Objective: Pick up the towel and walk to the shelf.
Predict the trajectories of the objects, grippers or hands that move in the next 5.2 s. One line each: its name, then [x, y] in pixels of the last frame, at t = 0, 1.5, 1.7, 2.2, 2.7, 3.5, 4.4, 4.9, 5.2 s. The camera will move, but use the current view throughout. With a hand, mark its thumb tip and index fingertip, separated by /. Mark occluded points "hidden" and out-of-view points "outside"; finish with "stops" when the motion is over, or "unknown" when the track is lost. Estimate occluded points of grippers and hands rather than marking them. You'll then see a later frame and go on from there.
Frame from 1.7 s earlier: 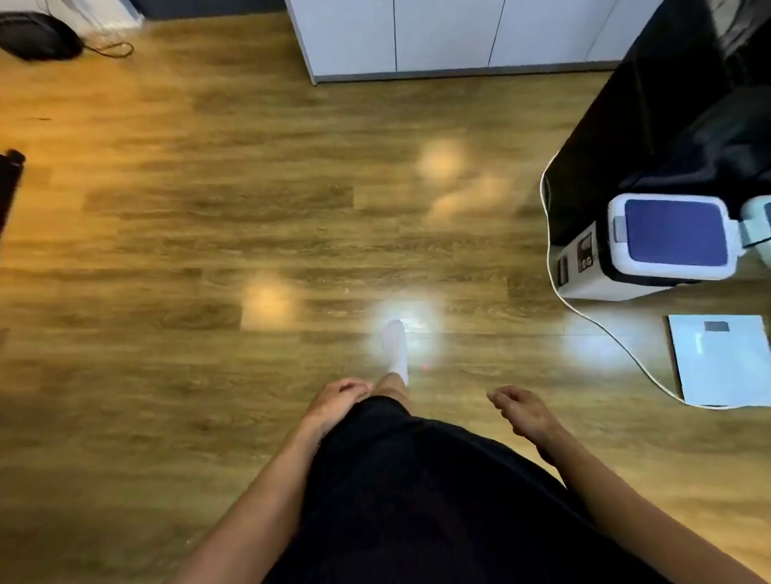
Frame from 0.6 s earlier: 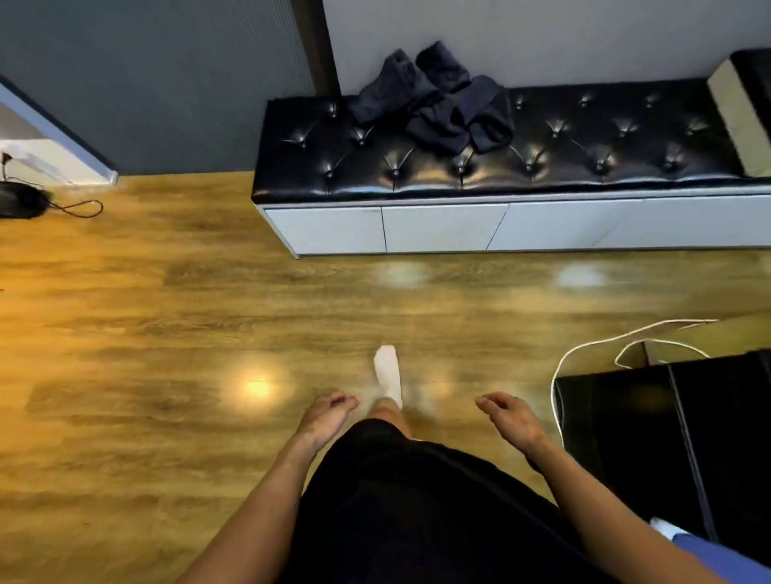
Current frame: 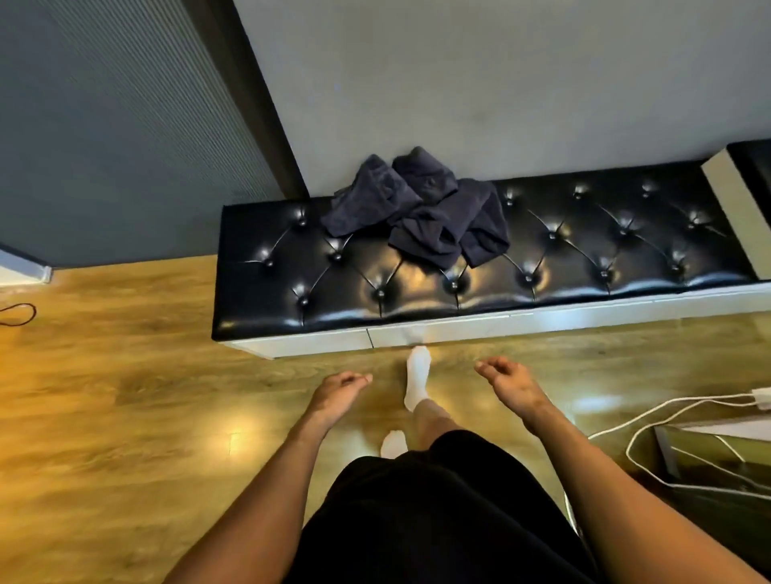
bunch of dark navy towels: [422, 211] [424, 194] [403, 195] [395, 218] [392, 219] [382, 203] [399, 207] [389, 206] [400, 216]
left hand: [372, 370]/[371, 373] [368, 131]/[365, 134] [347, 127]/[344, 137] [302, 186]/[293, 175] [310, 173]/[308, 182] [326, 145]/[319, 143] [347, 183]/[337, 168] [359, 184]/[338, 154] [362, 180]/[346, 164]
right hand: [474, 358]/[475, 359] [396, 126]/[395, 125] [355, 133]/[355, 130] [399, 202]/[405, 187] [356, 177]/[367, 185] [359, 163]/[366, 150] [404, 175]/[402, 167] [339, 165]/[341, 158] [394, 181]/[389, 175]

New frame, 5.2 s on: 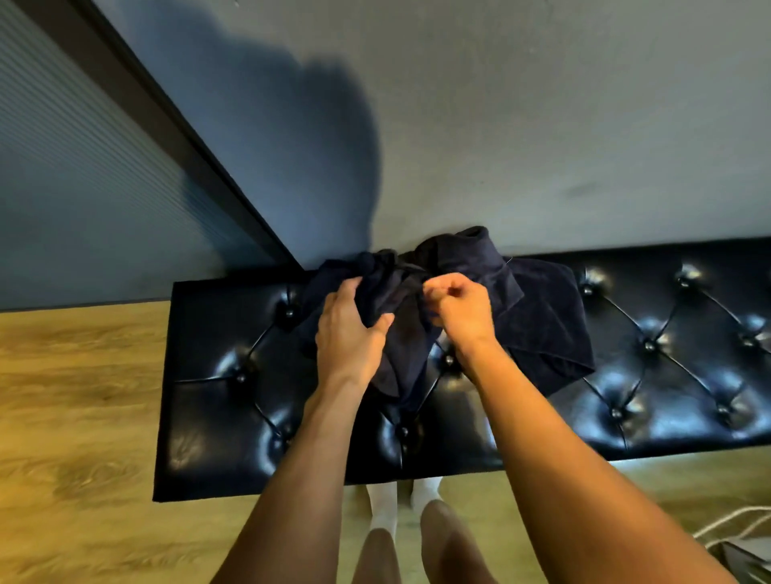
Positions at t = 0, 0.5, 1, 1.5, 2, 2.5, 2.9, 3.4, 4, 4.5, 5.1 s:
bunch of dark navy towels: [434, 315] [434, 315] [408, 316] [433, 335] [437, 335] [444, 343] hidden hidden hidden hidden hidden
left hand: [388, 311]/[360, 275] [381, 307]/[351, 280] [359, 270]/[315, 243] [439, 348]/[394, 284] [435, 318]/[395, 276] [410, 323]/[363, 274] unknown
right hand: [437, 294]/[429, 286] [480, 284]/[480, 274] [456, 261]/[474, 294] [442, 287]/[422, 303] [505, 337]/[495, 312] [536, 275]/[518, 272] unknown

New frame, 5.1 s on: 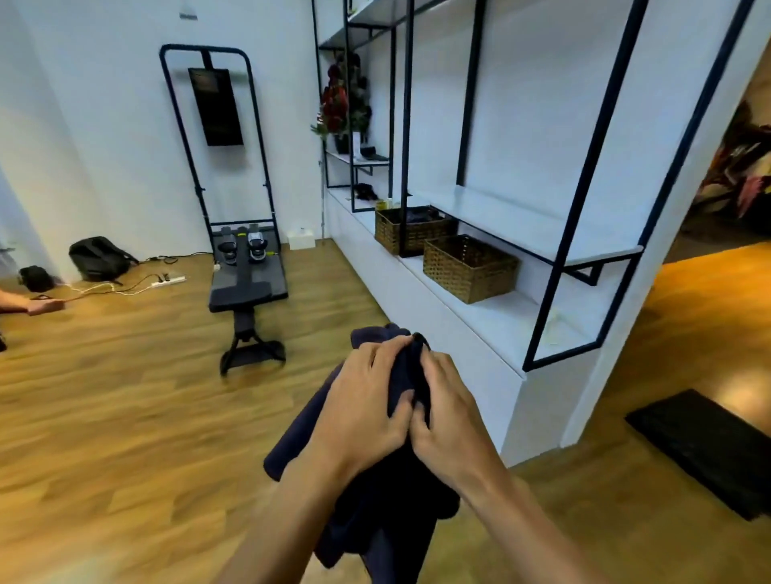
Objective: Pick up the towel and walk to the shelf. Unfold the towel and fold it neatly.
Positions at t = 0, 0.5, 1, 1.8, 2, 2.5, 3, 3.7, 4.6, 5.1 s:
bunch of dark navy towels: [385, 458] [441, 269] [490, 150] [572, 227] [554, 220] stops
dark navy towel: hidden hidden hidden hidden [557, 186] [554, 145] [536, 122] [484, 134] [464, 143] [470, 151]
left hand: [412, 393]/[410, 337] [439, 220]/[446, 185] [493, 105]/[505, 70] [548, 199]/[553, 200] [559, 169]/[566, 166] [580, 103]/[579, 103] [557, 69]/[558, 68] [495, 94]/[493, 98] [473, 115]/[473, 113] [468, 132]/[466, 133]
right hand: [415, 397]/[410, 342] [437, 222]/[446, 190] [496, 106]/[506, 77] [559, 193]/[559, 196] [574, 164]/[571, 169] [578, 94]/[578, 96] [558, 64]/[558, 62] [500, 93]/[503, 93] [475, 114]/[478, 111] [499, 103]/[499, 103]

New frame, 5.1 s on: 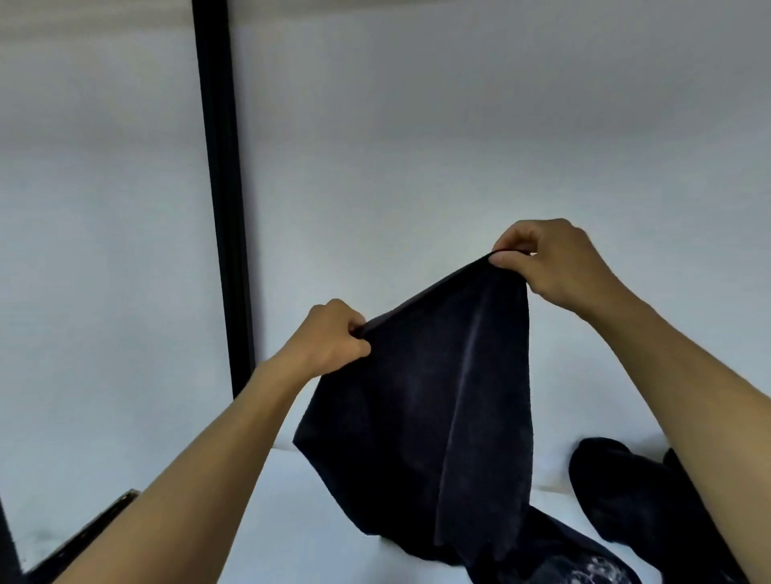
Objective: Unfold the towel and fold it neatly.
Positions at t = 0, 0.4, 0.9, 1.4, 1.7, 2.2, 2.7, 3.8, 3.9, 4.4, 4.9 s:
dark navy towel: [440, 434] [448, 405] [444, 227] [417, 378] [404, 517] [401, 233] [406, 568] outside outside outside outside
left hand: [355, 347]/[354, 354] [334, 298]/[333, 298] outside [158, 113]/[175, 118] [247, 306]/[237, 304] outside [134, 239]/[140, 262] [343, 464]/[344, 482] [340, 466]/[336, 486] [343, 466]/[339, 474] [345, 469]/[340, 476]
right hand: [497, 257]/[495, 257] [544, 251]/[532, 250] outside [747, 106]/[724, 100] [640, 327]/[624, 327] outside outside [531, 502]/[529, 512] [540, 507]/[540, 518] [528, 500]/[528, 510] [519, 491]/[519, 497]

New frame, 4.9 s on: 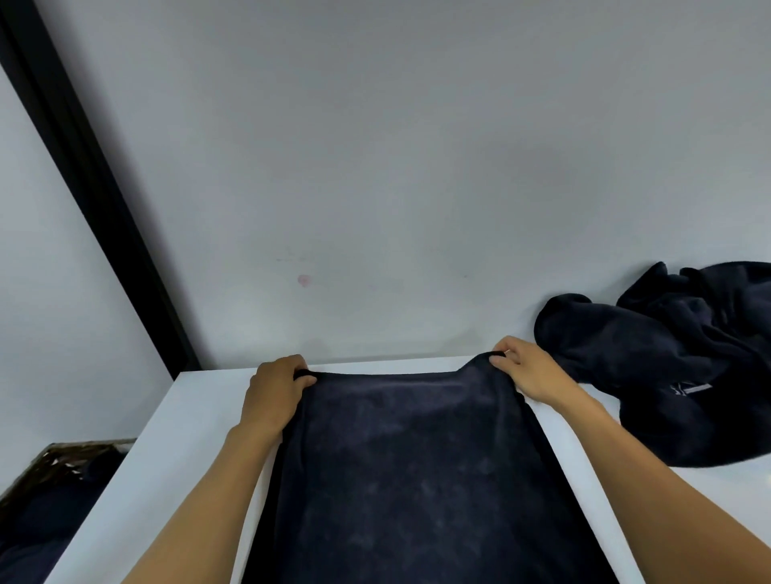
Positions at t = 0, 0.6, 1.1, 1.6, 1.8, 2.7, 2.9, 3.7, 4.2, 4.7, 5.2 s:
dark navy towel: [419, 479] [418, 469] [416, 473] [405, 387] [402, 314] [386, 258] [391, 384] [391, 451] [390, 458] stops
left hand: [308, 374]/[305, 382] [318, 384]/[314, 382] [303, 361]/[302, 360] [215, 233]/[222, 232] [179, 155]/[181, 139] [108, 134]/[104, 119] [200, 341]/[211, 334] [258, 422]/[254, 426] [257, 461]/[264, 463] [259, 447]/[260, 453] [253, 436]/[258, 430]
right hand: [494, 357]/[493, 363] [476, 367]/[486, 368] [488, 355]/[490, 360] [547, 206]/[543, 188] [593, 124]/[570, 126] [620, 123]/[602, 119] [565, 299]/[546, 296] [487, 380]/[479, 379] [479, 389]/[482, 401] [477, 391]/[493, 401] [490, 401]/[493, 414]

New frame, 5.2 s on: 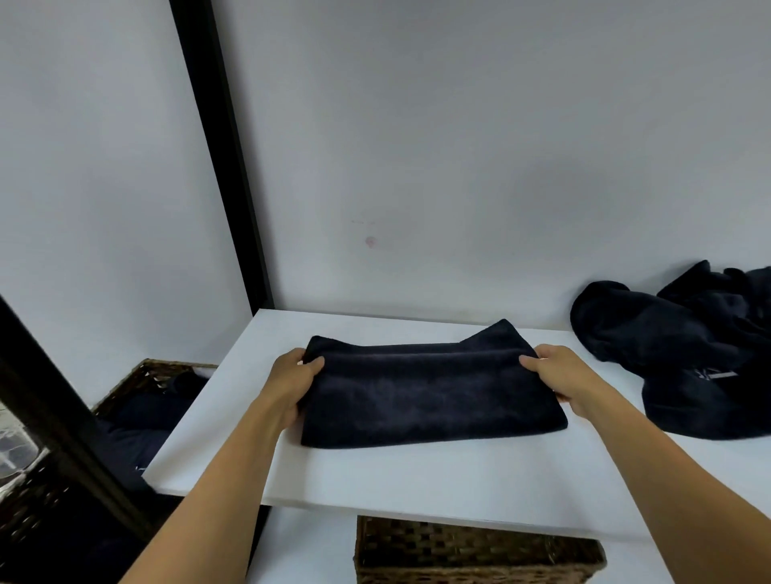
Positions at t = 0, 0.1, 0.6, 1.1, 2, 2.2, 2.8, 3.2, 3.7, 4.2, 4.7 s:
dark navy towel: [428, 391] [429, 393] [429, 395] [430, 387] [443, 395] [437, 410] [450, 427] [445, 426] [437, 417] [433, 407] [432, 398]
left hand: [323, 356]/[326, 354] [331, 355]/[326, 362] [327, 360]/[324, 370] [336, 341]/[321, 331] [361, 374]/[353, 391] [375, 384]/[371, 368] [399, 515]/[420, 489] [389, 472]/[400, 472] [402, 504]/[399, 481] [393, 439]/[398, 440] [402, 446]/[394, 429]
right hand: [522, 359]/[524, 371] [521, 361]/[526, 376] [509, 345]/[511, 363] [513, 329]/[522, 325] [494, 384]/[514, 385] [485, 416]/[503, 415] [506, 541]/[500, 507] [508, 472]/[489, 457] [491, 488]/[477, 473] [487, 432]/[466, 432] [470, 423]/[463, 425]

